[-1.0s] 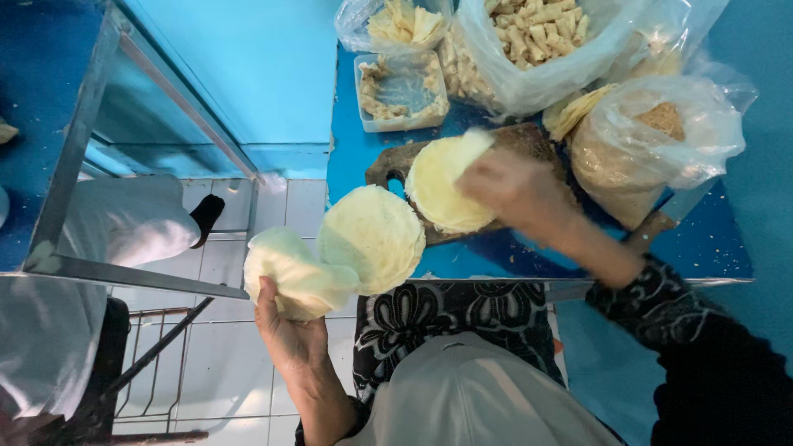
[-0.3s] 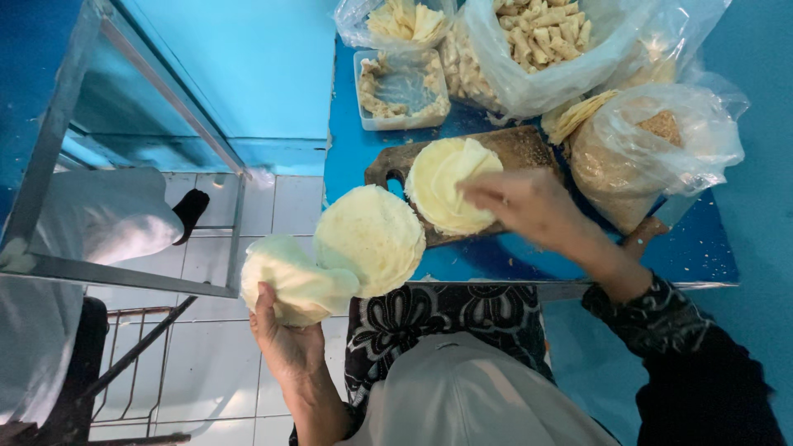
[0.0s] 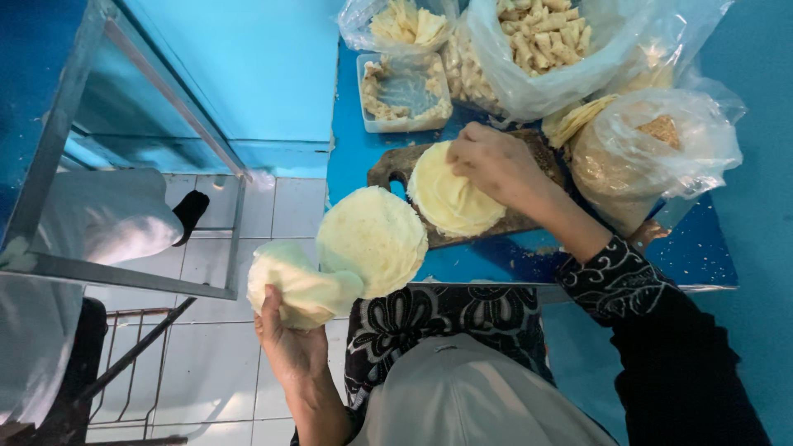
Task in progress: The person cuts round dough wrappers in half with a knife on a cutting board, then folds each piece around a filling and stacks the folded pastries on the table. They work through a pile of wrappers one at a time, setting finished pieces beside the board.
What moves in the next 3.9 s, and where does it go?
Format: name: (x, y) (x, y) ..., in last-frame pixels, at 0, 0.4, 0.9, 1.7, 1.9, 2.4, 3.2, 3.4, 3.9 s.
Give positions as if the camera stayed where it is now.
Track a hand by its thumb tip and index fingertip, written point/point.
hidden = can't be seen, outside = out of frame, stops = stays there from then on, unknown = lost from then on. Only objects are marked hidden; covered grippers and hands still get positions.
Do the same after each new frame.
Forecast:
thin round pale dough wrapper: (301, 286) (301, 286) (305, 286) (423, 227) (430, 226) (444, 222) (452, 230) (461, 235) (455, 232)
left hand: (265, 290)/(268, 269) (268, 292)/(269, 271) (270, 290)/(271, 270) (369, 220)/(391, 205) (385, 231)/(408, 217) (426, 243)/(419, 217) (434, 254)/(401, 213) (431, 251)/(403, 213) (430, 252)/(413, 224)
right hand: (456, 170)/(454, 159) (445, 168)/(448, 162) (463, 181)/(455, 171) (464, 237)/(469, 218) (436, 260)/(444, 236) (450, 243)/(453, 230) (461, 235)/(457, 236) (458, 253)/(461, 240) (448, 267)/(455, 244)

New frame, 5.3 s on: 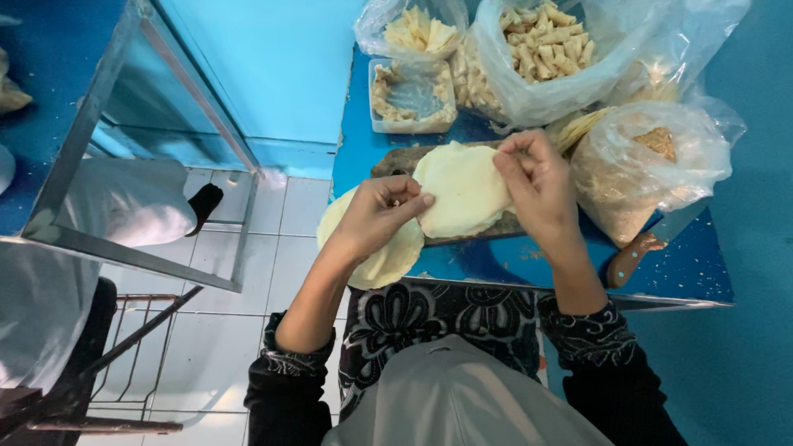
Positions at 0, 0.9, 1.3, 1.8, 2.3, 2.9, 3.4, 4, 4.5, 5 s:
thin round pale dough wrapper: hidden hidden (390, 232) (445, 224) (451, 180) (465, 186) stops
thin round pale dough wrapper: hidden hidden hidden hidden hidden (448, 267) (432, 242) (518, 286) (482, 276) (478, 273)
left hand: (431, 199)/(426, 207) (425, 172)/(409, 172) (416, 189)/(418, 168) (412, 235)/(418, 200) (394, 201)/(387, 178) (374, 240)/(437, 232) (348, 222)/(415, 205) (427, 276)/(417, 247) (444, 277)/(461, 258) (450, 276)/(457, 273)
right hand: (498, 155)/(502, 149) (467, 147)/(471, 138) (408, 240)/(411, 169) (462, 211)/(453, 190) (455, 193)/(454, 173) (500, 224)/(510, 202) (468, 298)/(468, 277) (553, 265)/(555, 256) (482, 288)/(486, 264) (472, 286)/(482, 272)

